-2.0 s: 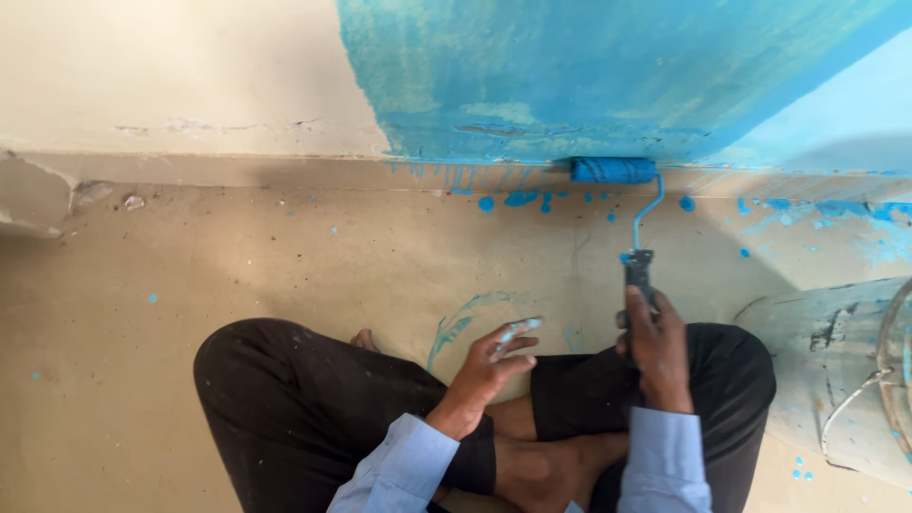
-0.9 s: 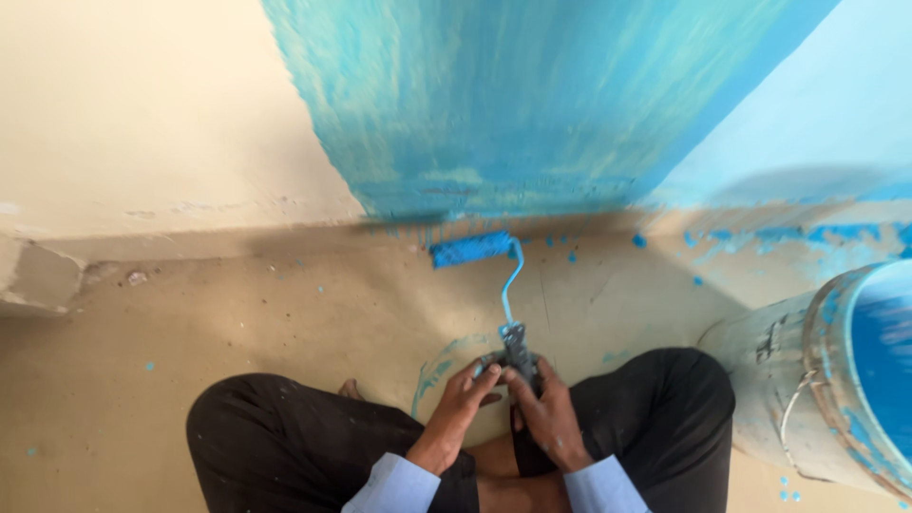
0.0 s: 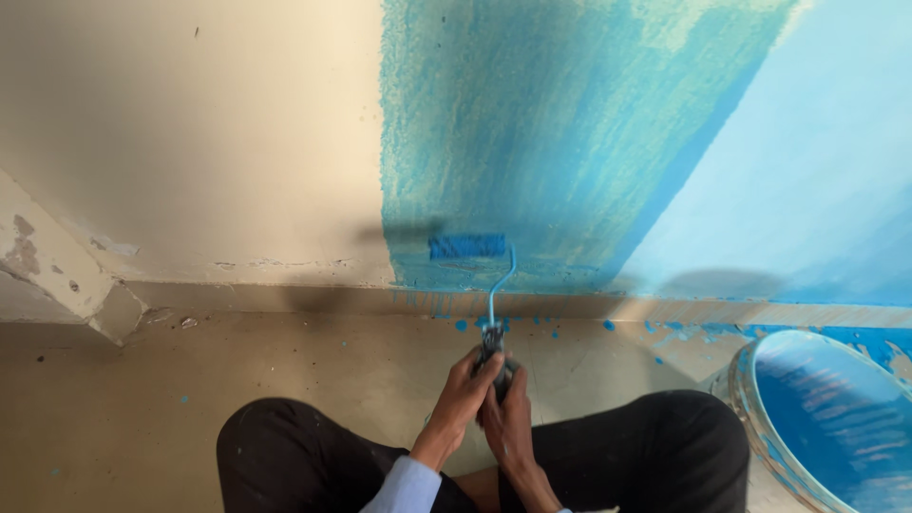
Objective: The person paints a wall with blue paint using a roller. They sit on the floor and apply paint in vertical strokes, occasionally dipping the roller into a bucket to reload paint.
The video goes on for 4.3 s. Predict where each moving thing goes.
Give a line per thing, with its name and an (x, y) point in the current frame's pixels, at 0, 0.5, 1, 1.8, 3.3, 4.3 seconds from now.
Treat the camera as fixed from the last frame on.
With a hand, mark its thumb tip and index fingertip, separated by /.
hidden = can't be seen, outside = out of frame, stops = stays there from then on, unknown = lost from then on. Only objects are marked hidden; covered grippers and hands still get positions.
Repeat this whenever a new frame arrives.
small blue paint roller with black handle: (492, 302) (500, 256) (514, 206) (504, 187) (480, 258) (478, 233)
left hand: (500, 358)/(509, 362) (489, 326)/(485, 299) (479, 302)/(480, 276) (471, 288)/(472, 264) (427, 335)/(448, 329) (426, 319)/(447, 309)
right hand: (485, 380)/(497, 371) (481, 319)/(488, 315) (485, 273)/(499, 266) (476, 257)/(493, 250) (454, 315)/(470, 317) (450, 292)/(468, 292)

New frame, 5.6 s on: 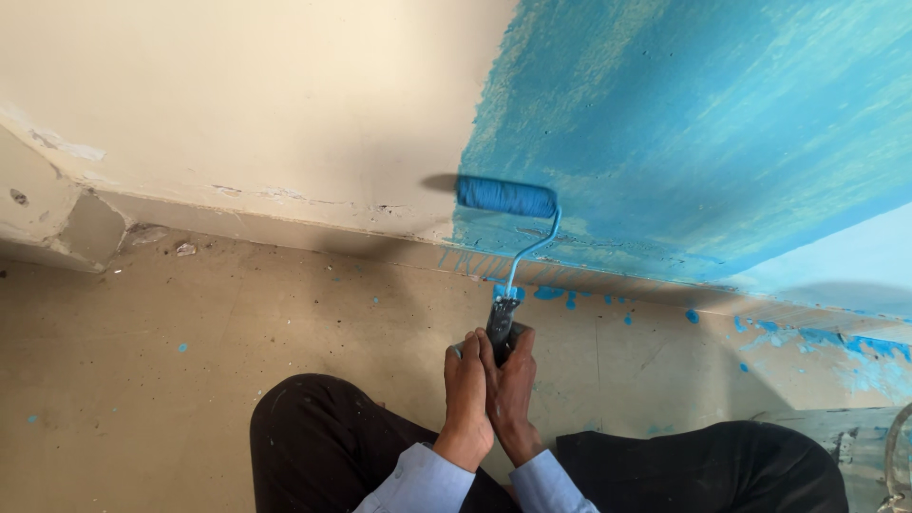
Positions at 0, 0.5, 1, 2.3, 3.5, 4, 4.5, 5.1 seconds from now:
small blue paint roller with black handle: (513, 271) (588, 144) (502, 270) (554, 241) (574, 254) (571, 275) (549, 299) (553, 296)
left hand: (470, 335)/(483, 344) (460, 322)/(472, 269) (454, 339)/(466, 340) (496, 343)/(513, 337) (522, 352)/(530, 346) (519, 367)/(526, 363) (505, 369)/(516, 372) (514, 365)/(518, 368)
right hand: (476, 333)/(502, 339) (516, 241)/(551, 245) (465, 335)/(490, 342) (511, 314)/(535, 324) (535, 328)/(560, 336) (535, 346)/(558, 353) (521, 359)/(542, 366) (519, 353)/(539, 358)

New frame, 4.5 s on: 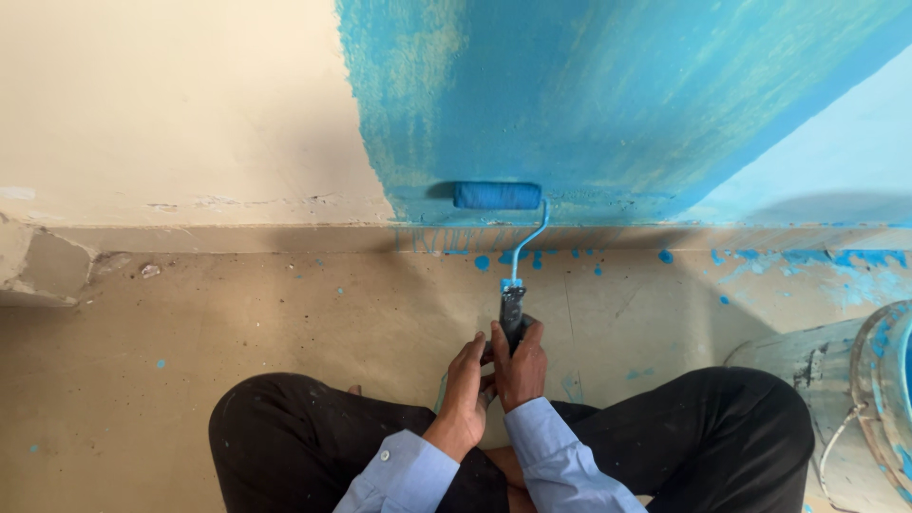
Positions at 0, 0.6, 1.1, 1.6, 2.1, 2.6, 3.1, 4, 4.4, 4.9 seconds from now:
small blue paint roller with black handle: (514, 261) (516, 257) (510, 260) (606, 66) (587, 100) (563, 178) (614, 124) (674, 85) (577, 229) (668, 127)
left hand: (478, 336)/(495, 337) (483, 330)/(494, 333) (478, 327)/(490, 337) (528, 224)/(539, 203) (533, 241)/(532, 224) (535, 314)/(528, 278) (568, 283)/(560, 251) (602, 259)/(597, 229) (541, 326)/(546, 317) (604, 286)/(602, 255)
right hand: (493, 324)/(516, 328) (489, 318)/(512, 320) (485, 318)/(507, 327) (540, 179)/(576, 190) (536, 201)/(567, 208) (530, 258)/(559, 268) (559, 227)/(599, 234) (607, 199)/(645, 204) (546, 299)/(568, 301) (609, 224)/(636, 229)

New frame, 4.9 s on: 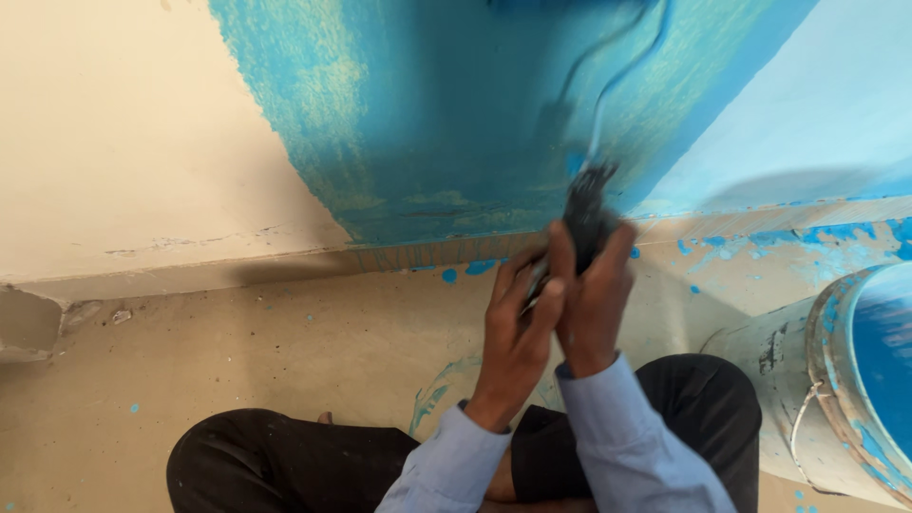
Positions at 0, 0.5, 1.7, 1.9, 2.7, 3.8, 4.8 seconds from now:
small blue paint roller with black handle: (597, 125) (565, 212) (559, 254) (576, 232) (585, 226) (630, 165) (649, 158)
left hand: (551, 289)/(556, 258) (538, 323)/(542, 304) (536, 344)/(545, 336) (549, 347)/(554, 324) (547, 350)/(560, 327) (599, 308)/(602, 279) (614, 294)/(610, 267)
right hand: (555, 227)/(586, 228) (541, 286)/(559, 279) (545, 317)/(566, 316) (559, 308)/(579, 303) (566, 307)/(584, 306) (599, 254)/(618, 256) (616, 247)/(636, 244)

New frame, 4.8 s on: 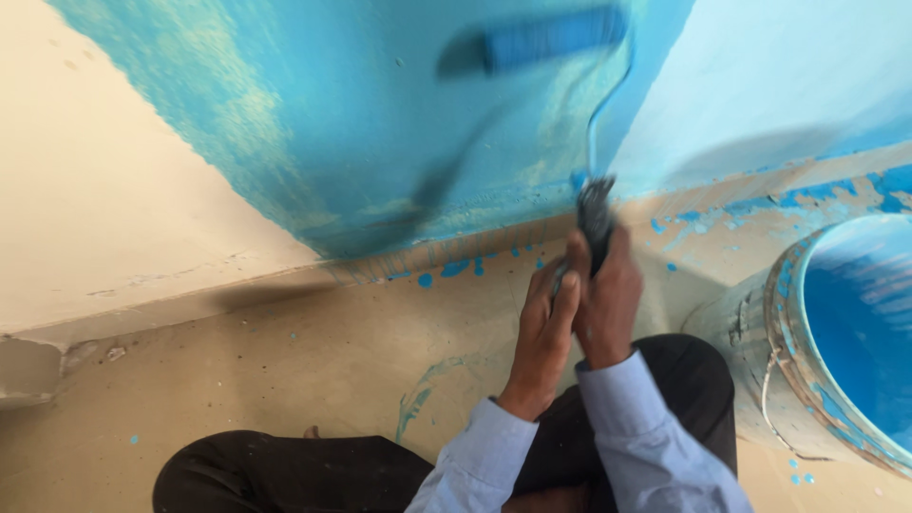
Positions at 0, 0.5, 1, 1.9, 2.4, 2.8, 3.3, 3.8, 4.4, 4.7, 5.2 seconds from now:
small blue paint roller with black handle: (593, 143) (602, 147) (615, 147) (671, 73) (622, 186) (638, 155) (625, 197) (595, 247) (581, 243) (590, 219) (550, 259)
left hand: (568, 281)/(572, 254) (585, 286)/(590, 256) (600, 278)/(602, 257) (650, 238)/(650, 213) (622, 304)/(619, 289) (626, 283)/(626, 268) (632, 319)/(638, 316) (613, 332)/(620, 343) (596, 337)/(602, 345) (603, 334)/(597, 336) (557, 352)/(562, 355)
right hand: (573, 234)/(597, 228) (582, 239)/(602, 228) (600, 238)/(623, 222) (647, 175)/(672, 156) (611, 262)/(630, 256) (622, 239)/(641, 225) (625, 280)/(642, 275) (602, 309)/(622, 307) (586, 308)/(600, 302) (590, 301)/(605, 291) (549, 321)/(567, 312)

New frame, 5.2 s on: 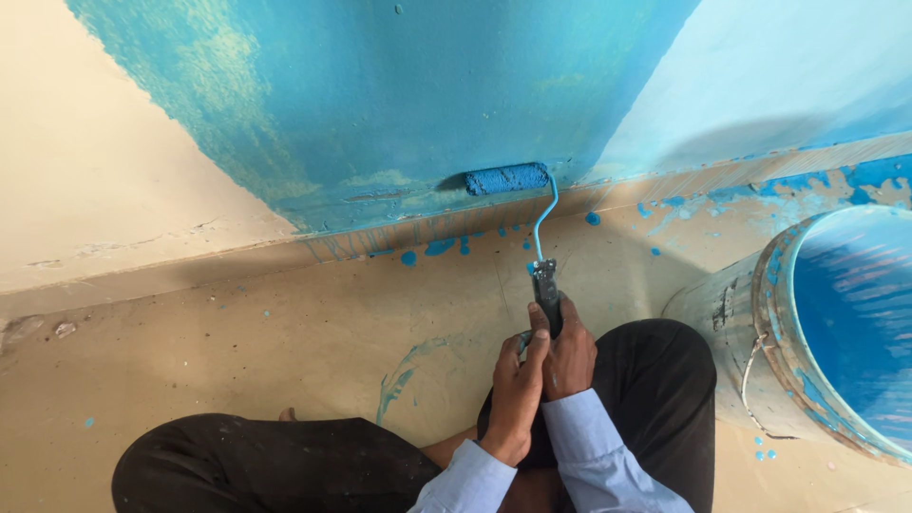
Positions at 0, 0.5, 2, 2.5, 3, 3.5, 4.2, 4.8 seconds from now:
small blue paint roller with black handle: (537, 238) (553, 176) (488, 244) (475, 227) (462, 255) (450, 260) (446, 256) (371, 65)
left hand: (542, 333)/(545, 335) (540, 308)/(537, 296) (488, 351)/(493, 340) (468, 354)/(473, 333) (463, 356)/(464, 349) (454, 352)/(449, 352) (446, 343)/(443, 350) (356, 261)/(378, 225)
right hand: (534, 302)/(552, 292) (535, 264)/(545, 259) (481, 314)/(498, 303) (460, 310)/(483, 287) (448, 324)/(471, 300) (436, 326)/(463, 298) (430, 323)/(458, 294) (358, 200)/(407, 146)

